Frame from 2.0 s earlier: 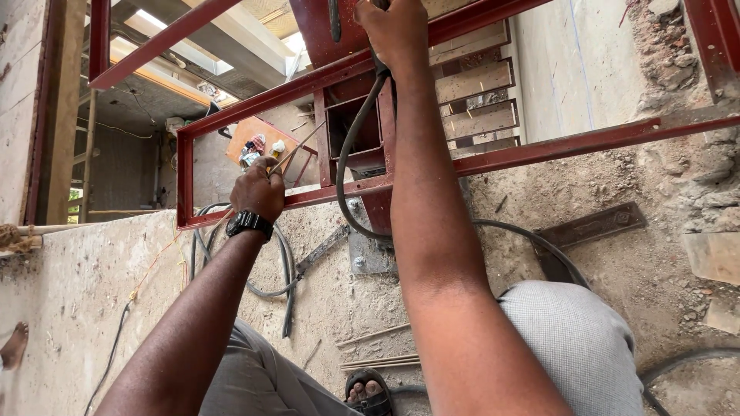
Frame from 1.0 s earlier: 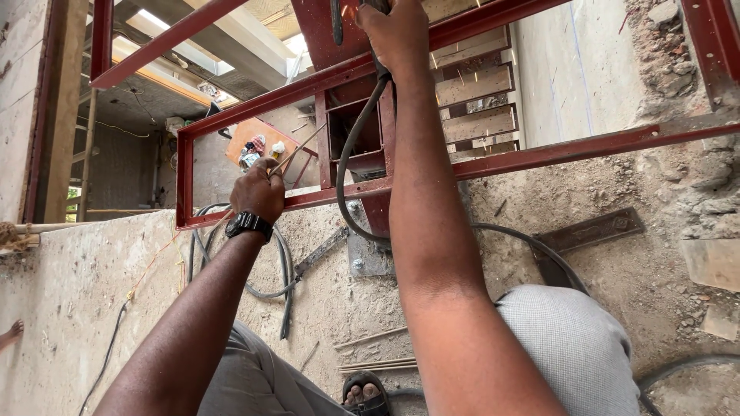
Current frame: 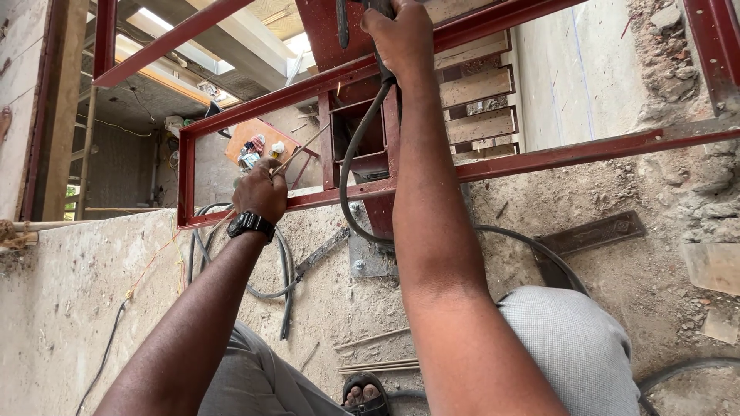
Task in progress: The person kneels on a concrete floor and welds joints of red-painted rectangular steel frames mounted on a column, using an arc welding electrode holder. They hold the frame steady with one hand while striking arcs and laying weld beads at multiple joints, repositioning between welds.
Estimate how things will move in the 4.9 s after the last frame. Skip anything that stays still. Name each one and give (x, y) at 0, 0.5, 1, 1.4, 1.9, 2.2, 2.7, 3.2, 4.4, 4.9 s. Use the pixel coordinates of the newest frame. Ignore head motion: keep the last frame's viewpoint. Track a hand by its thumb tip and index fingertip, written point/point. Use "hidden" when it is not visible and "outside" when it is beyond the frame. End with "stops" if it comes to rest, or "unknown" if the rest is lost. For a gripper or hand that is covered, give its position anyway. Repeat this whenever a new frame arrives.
black welding electrode holder with cable: (382, 18) (382, 21) (381, 20) (379, 18) (419, 39) (428, 57) (510, 9) (447, 118) (459, 100) (443, 114)
thin welding rod: (274, 173) (276, 175) (276, 176) (276, 175) (282, 177) (280, 177) (280, 147) (291, 113) (275, 122) (277, 100)
left hand: (276, 170)/(278, 165) (278, 172)/(280, 167) (277, 171)/(279, 167) (276, 172)/(279, 166) (285, 173)/(287, 170) (283, 174)/(284, 176) (305, 131)/(294, 138) (338, 106)/(328, 120) (309, 98)/(307, 102) (295, 86)/(280, 96)
right hand: (369, 22)/(372, 27) (372, 24)/(375, 22) (371, 23)/(374, 25) (370, 25)/(372, 28) (422, 15)/(405, 26) (458, 10)/(419, 45) (511, 25)/outside (477, 142)/(489, 119) (467, 138)/(477, 129) (434, 156)/(456, 132)

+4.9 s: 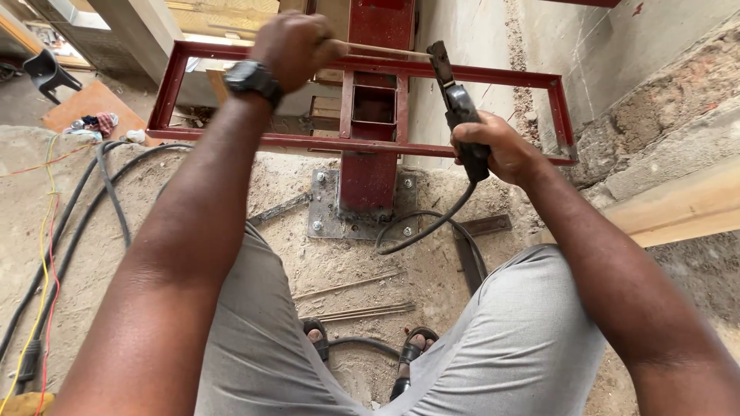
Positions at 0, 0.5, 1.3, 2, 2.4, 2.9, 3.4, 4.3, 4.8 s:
black welding electrode holder with cable: (461, 111) (460, 123) (557, 139) (461, 146) (455, 143) (461, 136) (458, 136) (455, 131) (464, 133)
thin welding rod: (335, 45) (346, 43) (511, 56) (472, 49) (458, 45) (468, 45) (465, 42) (458, 42) (484, 65)
left hand: (344, 44)/(321, 45) (302, 38)/(269, 33) (284, 153)/(263, 148) (280, 144)/(261, 141) (272, 141)/(265, 129) (336, 90)/(337, 86) (280, 22)/(315, 67) (267, 122)/(244, 97) (257, 139)/(238, 123)
right hand: (456, 132)/(453, 129) (468, 123)/(445, 140) (547, 123)/(545, 139) (453, 136)/(448, 147) (446, 136)/(441, 146) (455, 127)/(451, 136) (455, 128)/(448, 135) (437, 131)/(444, 133) (442, 130)/(452, 133)

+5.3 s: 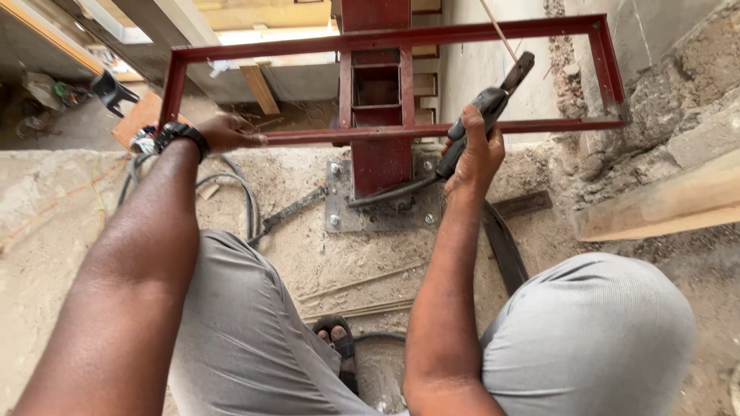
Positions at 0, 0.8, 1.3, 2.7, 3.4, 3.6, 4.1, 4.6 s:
black welding electrode holder with cable: (483, 113) (474, 100) (472, 102) (489, 93) (494, 90) (497, 95) (502, 100) (499, 92)
thin welding rod: (493, 21) (477, 6) (465, 10) (474, 2) (476, 2) (479, 8) stops
right hand: (466, 113)/(469, 117) (440, 112)/(462, 109) (433, 114)/(457, 111) (455, 109)/(473, 107) (467, 106)/(480, 108) (478, 107)/(485, 106) (489, 109)/(488, 111) (477, 107)/(484, 103)

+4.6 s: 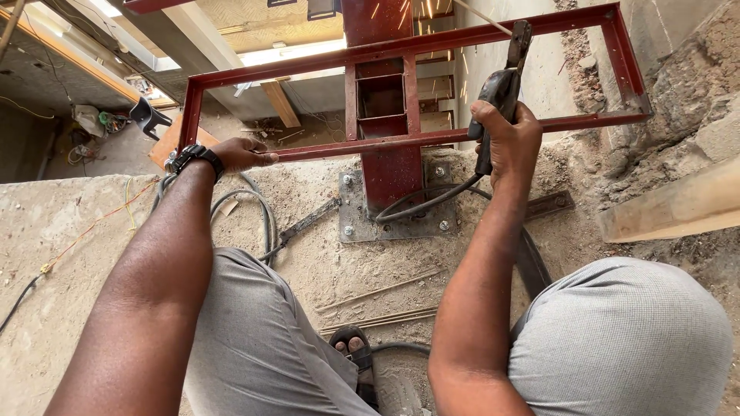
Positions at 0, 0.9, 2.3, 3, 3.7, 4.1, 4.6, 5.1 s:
black welding electrode holder with cable: (501, 92) (495, 95) (492, 91) (495, 90) (495, 90) (492, 89) (485, 87) (487, 85)
thin welding rod: (475, 12) (465, 12) (461, 12) (458, 9) (458, 10) (454, 8) (445, 4) (446, 1)
right hand: (479, 109)/(488, 105) (478, 108)/(485, 106) (474, 107)/(482, 108) (471, 102)/(483, 105) (470, 104)/(483, 106) (467, 103)/(480, 105) (458, 103)/(474, 103) (460, 101)/(476, 101)

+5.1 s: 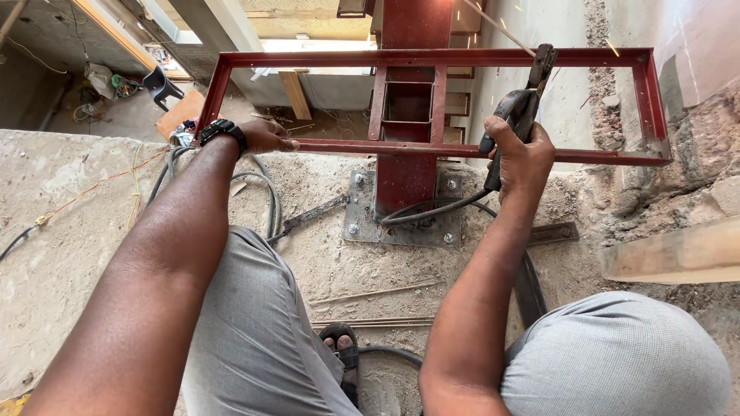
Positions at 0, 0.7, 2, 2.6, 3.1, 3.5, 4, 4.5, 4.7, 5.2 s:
black welding electrode holder with cable: (519, 112) (489, 144) (498, 95) (501, 90) (500, 88) (503, 88) stops
thin welding rod: (496, 24) (450, 54) (409, 41) (414, 35) (412, 31) (420, 37) (417, 34) (422, 35) stops
left hand: (299, 146)/(285, 135) (299, 150)/(286, 130) (302, 158)/(288, 138) (302, 158)/(293, 145) (305, 159)/(294, 144) (310, 160)/(299, 150) stops
right hand: (491, 122)/(505, 125) (464, 154)/(481, 154) (487, 139)/(516, 84) (487, 136)/(521, 78) (487, 135)/(521, 77) (491, 138)/(518, 78) (491, 137)/(520, 78) stops

